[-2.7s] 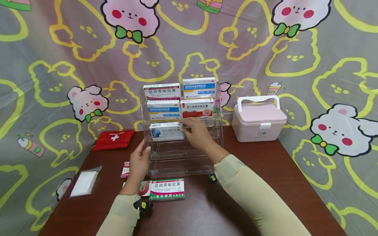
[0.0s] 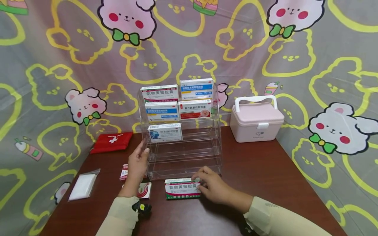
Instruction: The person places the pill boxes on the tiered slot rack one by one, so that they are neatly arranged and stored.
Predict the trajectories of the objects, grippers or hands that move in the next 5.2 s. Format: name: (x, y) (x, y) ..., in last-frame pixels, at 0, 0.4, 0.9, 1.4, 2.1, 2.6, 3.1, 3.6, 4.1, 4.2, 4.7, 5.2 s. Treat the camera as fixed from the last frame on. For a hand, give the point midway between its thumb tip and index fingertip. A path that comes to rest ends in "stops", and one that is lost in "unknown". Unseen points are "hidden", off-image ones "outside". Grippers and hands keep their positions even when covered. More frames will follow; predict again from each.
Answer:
white, magenta and green pill box: (182, 189) (187, 185) (198, 130) (200, 120) (196, 129) stops
red-orange pill box: (124, 172) (124, 172) (124, 172) (124, 172) (124, 172) (124, 172) (124, 172) (124, 172) (124, 172) (124, 172) (134, 171) (134, 171)
left hand: (145, 144) (146, 144) (146, 144) (145, 144) (146, 144) (146, 144) (146, 144) (146, 144) (146, 144) (145, 144) (131, 168) (128, 170)
right hand: (194, 184) (199, 179) (215, 130) (215, 116) (209, 121) (210, 124) (220, 131) (217, 136) stops

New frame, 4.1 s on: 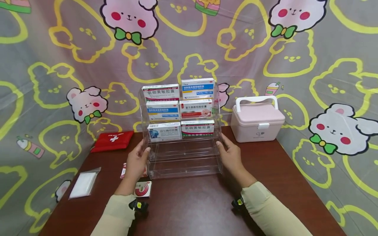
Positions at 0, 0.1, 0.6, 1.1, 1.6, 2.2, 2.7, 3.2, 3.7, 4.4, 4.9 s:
red-orange pill box: (124, 170) (124, 170) (136, 168) (135, 169) (132, 167) (125, 165) (123, 150) (167, 141) (193, 144) (199, 146) (198, 146)
left hand: (147, 143) (146, 143) (131, 166) (129, 169) (125, 169) (113, 164) (107, 152) (153, 141) (184, 141) (190, 145) (186, 143)

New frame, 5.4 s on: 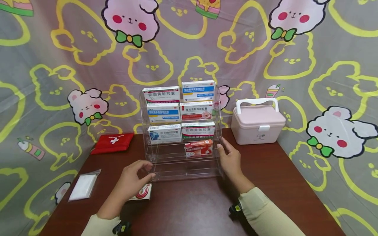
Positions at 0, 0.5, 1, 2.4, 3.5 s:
white pill box with red swirl: (141, 192) (136, 192) (136, 192) (135, 184) (168, 148)
left hand: (153, 171) (132, 191) (129, 195) (123, 182) (158, 146)

